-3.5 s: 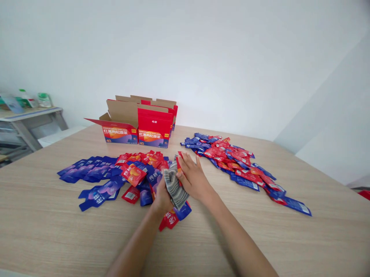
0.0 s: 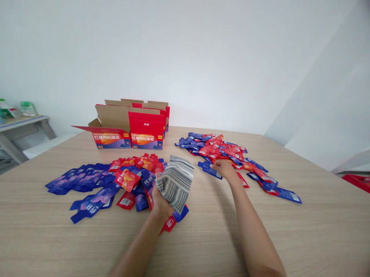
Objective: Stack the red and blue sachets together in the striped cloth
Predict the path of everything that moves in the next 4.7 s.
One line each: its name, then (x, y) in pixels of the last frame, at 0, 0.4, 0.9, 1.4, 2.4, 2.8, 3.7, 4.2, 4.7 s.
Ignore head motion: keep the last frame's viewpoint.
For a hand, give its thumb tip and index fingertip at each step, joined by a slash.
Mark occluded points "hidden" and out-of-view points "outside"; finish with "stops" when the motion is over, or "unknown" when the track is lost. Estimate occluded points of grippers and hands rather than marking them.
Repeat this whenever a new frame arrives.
striped cloth: (176, 183) (174, 192) (167, 191) (158, 170) (155, 173) (162, 187) (167, 188) (158, 179) (179, 193)
blue sachet: (210, 169) (172, 168) (164, 167) (158, 179) (165, 180) (168, 180) (166, 174) hidden hidden
left hand: (161, 172)/(174, 168) (164, 174)/(174, 170) (155, 171)/(164, 174) (144, 170)/(154, 173) (143, 173)/(149, 172) (152, 169)/(162, 171) (158, 170)/(169, 170) (146, 172)/(159, 169) (173, 175)/(185, 173)
right hand: (212, 164)/(214, 167) (180, 162)/(176, 159) (166, 177)/(162, 166) (153, 194)/(157, 179) (152, 204)/(148, 183) (170, 174)/(164, 160) (174, 178)/(164, 170) (161, 189)/(155, 173) (180, 166)/(176, 157)

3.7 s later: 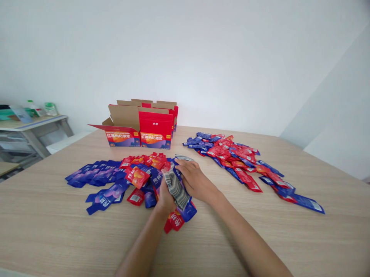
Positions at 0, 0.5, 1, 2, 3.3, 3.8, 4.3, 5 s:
striped cloth: (176, 187) (167, 178) (188, 193) (188, 191) (144, 167) (157, 168) (178, 177) (176, 184)
blue sachet: (177, 173) hidden hidden (187, 181) (175, 204) stops
red sachet: hidden hidden hidden hidden hidden hidden (235, 166) (167, 177)
left hand: (167, 168)/(178, 169) (155, 170)/(168, 168) (181, 174)/(194, 173) (183, 175)/(194, 172) (135, 175)/(154, 164) (143, 172)/(158, 162) (160, 169)/(175, 170) (158, 170)/(173, 168)
right hand: (183, 178)/(172, 169) (169, 188)/(164, 172) (189, 165)/(185, 156) (192, 165)/(187, 167) (228, 172)/(244, 169) (233, 174)/(236, 172) (233, 168)/(231, 166) (176, 180)/(170, 177)

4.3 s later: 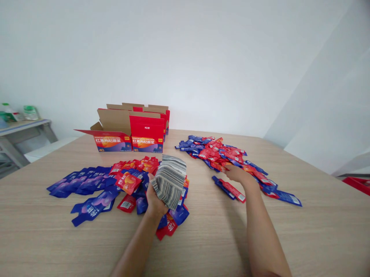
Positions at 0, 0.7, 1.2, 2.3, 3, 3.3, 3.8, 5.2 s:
striped cloth: (170, 181) (168, 187) (170, 182) (178, 197) (166, 189) (162, 186) (159, 178) (157, 181)
red sachet: (224, 167) (159, 181) (175, 172) (177, 175) (172, 175) (171, 177) hidden (168, 188)
left hand: (151, 174)/(166, 174) (150, 174)/(165, 172) (160, 176)/(172, 170) (163, 178)/(178, 170) (154, 174)/(171, 168) (150, 173)/(164, 169) (147, 173)/(160, 173) (143, 173)/(157, 168)
right hand: (222, 169)/(221, 168) (168, 184)/(162, 181) (168, 177)/(171, 163) (176, 171)/(172, 159) (171, 177)/(166, 168) (169, 181)/(162, 174) (152, 202)/(159, 173) (172, 204)/(159, 174)

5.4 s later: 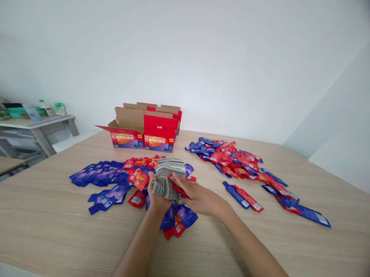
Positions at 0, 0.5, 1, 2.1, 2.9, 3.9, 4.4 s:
striped cloth: (168, 179) (168, 181) (165, 178) (174, 185) (174, 190) (169, 185) (181, 189)
red sachet: (179, 187) (178, 186) (176, 182) (190, 194) (186, 185) (181, 189) (188, 183)
left hand: (153, 172)/(167, 169) (154, 171)/(168, 170) (153, 172)/(166, 171) (166, 170)/(182, 169) (165, 170)/(177, 174) (161, 170)/(175, 168) (172, 175)/(184, 172)
right hand: (181, 203)/(170, 174) (179, 190)/(175, 165) (175, 191)/(167, 181) (189, 176)/(180, 176) (183, 177)/(178, 170) (179, 182)/(172, 170) (187, 172)/(182, 164)

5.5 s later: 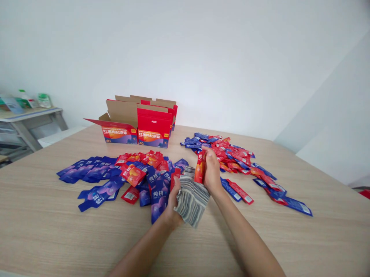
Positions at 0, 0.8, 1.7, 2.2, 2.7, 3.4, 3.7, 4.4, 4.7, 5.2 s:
striped cloth: (191, 198) (180, 193) (175, 189) (157, 169) (141, 168) (167, 176) (177, 182) (180, 192) (172, 185) (178, 189)
red sachet: (200, 167) (186, 172) (170, 164) (159, 183) hidden hidden hidden hidden hidden hidden
red sachet: (240, 192) (240, 192) (240, 192) (240, 192) (240, 192) hidden hidden (180, 173) (171, 172) (178, 168)
blue sachet: (231, 190) (231, 190) (231, 190) (231, 190) (231, 190) (230, 188) (215, 184) stops
left hand: (180, 174)/(200, 180) (168, 168)/(186, 167) (166, 171)/(181, 167) (138, 165)/(155, 166) (112, 165)/(130, 151) (150, 165)/(165, 159) (163, 167)/(176, 165) (174, 171)/(185, 170) (163, 169)/(172, 172) (168, 169)/(180, 172)
right hand: (207, 153)/(203, 145) (186, 165)/(183, 156) (174, 172)/(174, 160) (169, 192)/(166, 198) unknown

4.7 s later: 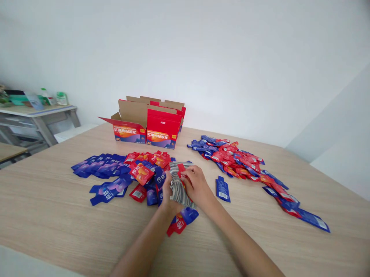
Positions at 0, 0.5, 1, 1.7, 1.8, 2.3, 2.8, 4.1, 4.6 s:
striped cloth: (180, 187) (186, 191) (168, 172) (182, 189) (186, 196) (185, 199) (174, 180) (169, 172) (174, 179)
red sachet: (182, 173) (189, 170) (172, 183) (196, 207) (200, 207) (204, 208) (181, 178) (170, 182) (176, 179)
left hand: (171, 170)/(181, 174) (177, 170)/(189, 174) (156, 166)/(169, 166) (181, 170)/(196, 172) (186, 172)/(201, 177) (190, 177)/(198, 180) (169, 168)/(181, 169) (158, 168)/(170, 175) (164, 170)/(181, 166)
right hand: (183, 177)/(179, 176) (188, 172)/(183, 168) (172, 203)/(168, 175) (186, 184)/(182, 165) (190, 177)/(186, 167) (187, 171)/(189, 176) (170, 201)/(175, 169) (174, 191)/(167, 172) (182, 186)/(172, 169)

